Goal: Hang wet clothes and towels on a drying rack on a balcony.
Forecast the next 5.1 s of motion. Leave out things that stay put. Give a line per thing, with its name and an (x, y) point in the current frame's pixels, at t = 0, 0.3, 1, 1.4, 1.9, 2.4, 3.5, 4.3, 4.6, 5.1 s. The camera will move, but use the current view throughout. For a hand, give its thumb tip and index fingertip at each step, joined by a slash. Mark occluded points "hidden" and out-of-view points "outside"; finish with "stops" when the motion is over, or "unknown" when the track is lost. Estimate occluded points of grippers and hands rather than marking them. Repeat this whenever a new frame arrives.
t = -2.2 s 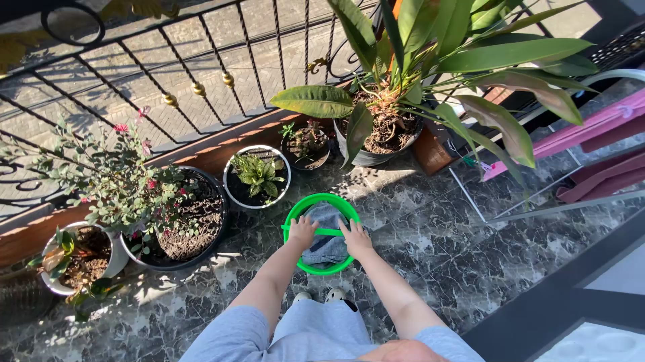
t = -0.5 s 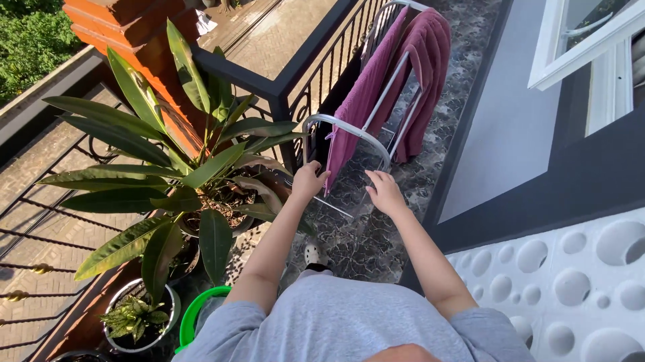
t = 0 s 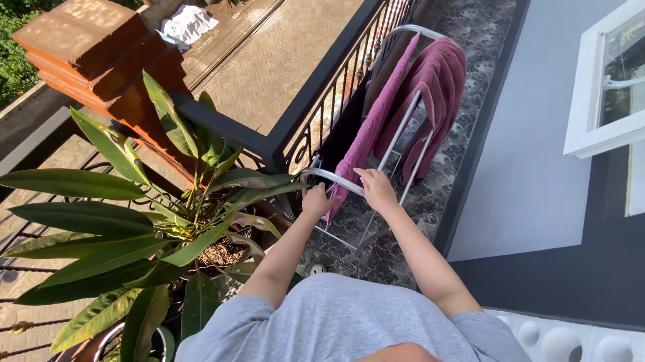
bright pink towel: (370, 126) (370, 126) (370, 127) (367, 122) (361, 120) (344, 128) (384, 107) (384, 107) (395, 106) (377, 131)
purple plastic clothespin: hidden hidden (317, 203) (307, 194) hidden hidden (358, 119) (365, 108) (376, 118) (348, 151)
left hand: (341, 198)/(323, 190) (337, 191)/(328, 193) (320, 206)/(314, 212) (308, 196)/(316, 196) (357, 155)/(337, 143) (319, 143)/(314, 143) (358, 126)/(361, 123) (369, 108)/(364, 112) (380, 121)/(372, 116) (351, 152)/(348, 147)
right hand: (363, 179)/(354, 168) (347, 171)/(339, 155) (345, 176)/(338, 158) (347, 159)/(343, 151) (355, 134)/(353, 123) (348, 147)/(346, 120) (363, 130)/(359, 121) (394, 100)/(391, 96) (407, 92)/(404, 89) (397, 108)/(387, 101)

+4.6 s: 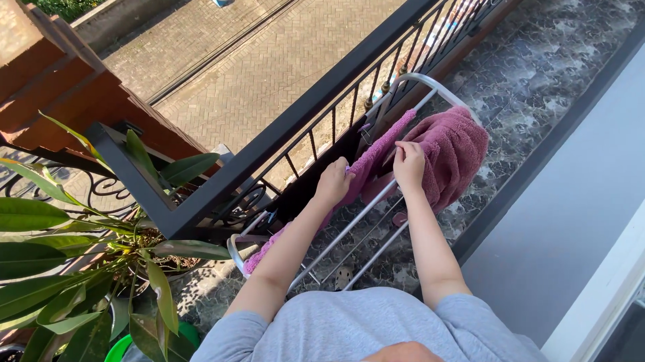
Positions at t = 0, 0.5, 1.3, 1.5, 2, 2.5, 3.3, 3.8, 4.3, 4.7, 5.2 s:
bright pink towel: (361, 173) (324, 202) (297, 217) (292, 224) (294, 230) (308, 216) (294, 234) (320, 217) (372, 217) (384, 195) (504, 230)
purple plastic clothespin: (348, 170) (301, 201) (254, 219) (252, 220) (272, 208) (300, 206) (282, 184) (279, 216) hidden hidden hidden
silver metal clothespin: hidden hidden (349, 173) (350, 168) (383, 166) (370, 209) hidden hidden hidden hidden hidden
left hand: (354, 174)/(346, 165) (304, 203)/(301, 198) (256, 225)/(251, 219) (253, 225)/(248, 219) (287, 209)/(270, 212) (298, 209)/(296, 203) (302, 179)/(306, 181) (297, 240)/(283, 179) (329, 179)/(325, 160) (360, 168)/(345, 140) (469, 184)/(469, 161)
right hand: (399, 146)/(397, 142) (389, 154)/(383, 141) (347, 178)/(353, 173) (354, 173)/(358, 171) (384, 173)/(386, 171) (371, 211)/(365, 205) (307, 195)/(312, 177) (357, 190)/(357, 179) (422, 234)/(417, 205) (420, 229)/(414, 224) (430, 190)/(440, 175)

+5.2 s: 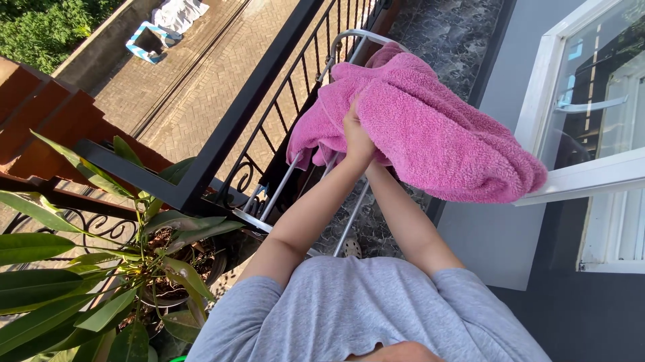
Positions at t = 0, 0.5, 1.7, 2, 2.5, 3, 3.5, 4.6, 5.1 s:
bright pink towel: (413, 126) (427, 82) (468, 38) (397, 81) (419, 56) (388, 81) (371, 97) (349, 103) (349, 103)
purple plastic clothespin: hidden hidden hidden hidden hidden hidden hidden (303, 152) (328, 159)
silver metal clothespin: hidden hidden hidden hidden hidden hidden (409, 148) (383, 152) (343, 158)
left hand: (382, 107)/(376, 91) (374, 80)/(383, 72) (388, 55)/(407, 49) (338, 56)/(356, 47) (405, 39)/(413, 28) (369, 68)/(373, 58) (343, 85)/(347, 74) (310, 146)/(314, 152) (338, 155)/(340, 157)
right hand: (364, 131)/(370, 118) (465, 96)/(462, 86) (466, 87)/(495, 73) (405, 131)/(413, 128) (441, 101)/(452, 97) (408, 117)/(411, 109) (406, 147)/(404, 143) (379, 151)/(383, 143) (349, 150)/(338, 150)

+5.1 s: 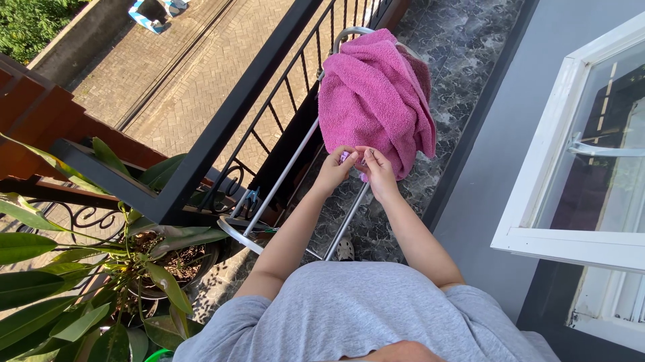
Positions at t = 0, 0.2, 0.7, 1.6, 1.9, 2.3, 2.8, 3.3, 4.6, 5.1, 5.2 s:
bright pink towel: (373, 101) (373, 101) (369, 96) (376, 131) (404, 162) (413, 201) (383, 207) (352, 205) (377, 207) stops
purple plastic clothespin: (345, 157) (346, 156) (326, 145) hidden hidden hidden hidden hidden (362, 172) stops
silver metal clothespin: (361, 157) (354, 155) (338, 151) hidden hidden hidden hidden hidden (376, 174) (384, 157) (384, 155)
left hand: (356, 153)/(358, 155) (360, 153)/(360, 151) (333, 142)/(336, 144) (349, 145)/(337, 109) (386, 179)/(393, 141) (401, 185)/(405, 172) (380, 187)/(390, 187) (346, 226)/(343, 207) (375, 166)/(377, 164) (364, 165)/(366, 163) (368, 161)/(367, 159)
right hand: (368, 150)/(357, 148) (364, 142)/(352, 138) (349, 121)/(397, 84) (402, 142)/(417, 125) (435, 156)/(444, 125) (458, 147)/(460, 134) (393, 185)/(417, 151) (338, 206)/(334, 185) (383, 172)/(379, 169) (389, 157)/(393, 152) (388, 153)/(392, 148)

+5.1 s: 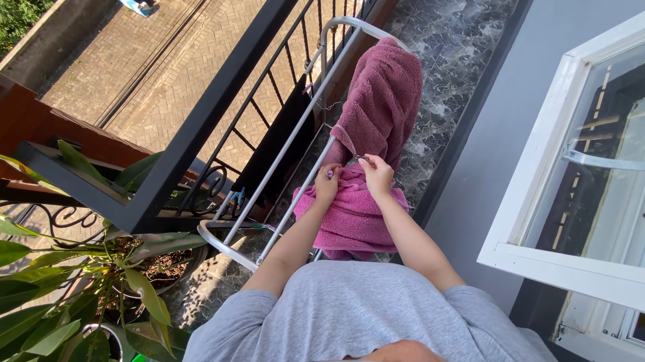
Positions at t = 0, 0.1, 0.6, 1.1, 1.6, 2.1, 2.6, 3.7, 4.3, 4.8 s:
bright pink towel: (353, 216) (353, 216) (353, 216) (353, 216) (353, 216) (353, 216) (353, 216) (353, 216) (338, 218) (343, 221)
purple plastic clothespin: (330, 174) (333, 171) (337, 161) (335, 157) (333, 157) (334, 155) (345, 157) (343, 125) (367, 174) (367, 174)
silver metal clothespin: (358, 158) (357, 154) (355, 156) (354, 153) (353, 144) (356, 141) (364, 158) stops
left hand: (337, 166)/(340, 164) (340, 163)/(340, 160) (348, 159)/(349, 158) (345, 156)/(346, 158) (345, 156)/(342, 153) (345, 153)/(348, 152) (330, 148)/(352, 147) (345, 148)/(346, 142) (332, 195)/(313, 186) (332, 178)/(318, 186)
right hand: (361, 159)/(366, 153) (360, 155)/(364, 150) (360, 157)/(358, 156) (353, 159)/(351, 157) (360, 148)/(361, 145) (352, 150)/(358, 140) (342, 172)/(350, 157) (346, 139)/(353, 127) (325, 245)/(336, 189) (356, 230)/(358, 213)

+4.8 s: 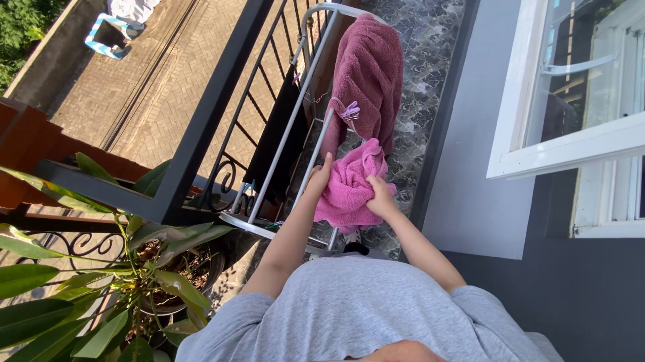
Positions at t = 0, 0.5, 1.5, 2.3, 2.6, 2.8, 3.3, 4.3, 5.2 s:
bright pink towel: (351, 187) (397, 200) (451, 198) (440, 210) (437, 200) (431, 179) (422, 139) (413, 132) (415, 176)
left hand: (333, 154)/(322, 168) (386, 205)/(404, 167) (461, 120)/(468, 130) (445, 166)/(454, 168) (433, 138)/(439, 127) (436, 136)/(440, 111) (426, 62)/(420, 29) (421, 79)/(413, 54) (382, 140)/(386, 116)
right hand: (364, 198)/(363, 180) (429, 172)/(427, 164) (457, 217)/(452, 196) (481, 201)/(473, 179) (455, 192)/(440, 176) (437, 190)/(421, 180) (441, 190)/(447, 171) (404, 168)/(412, 147) (444, 174)/(450, 151)

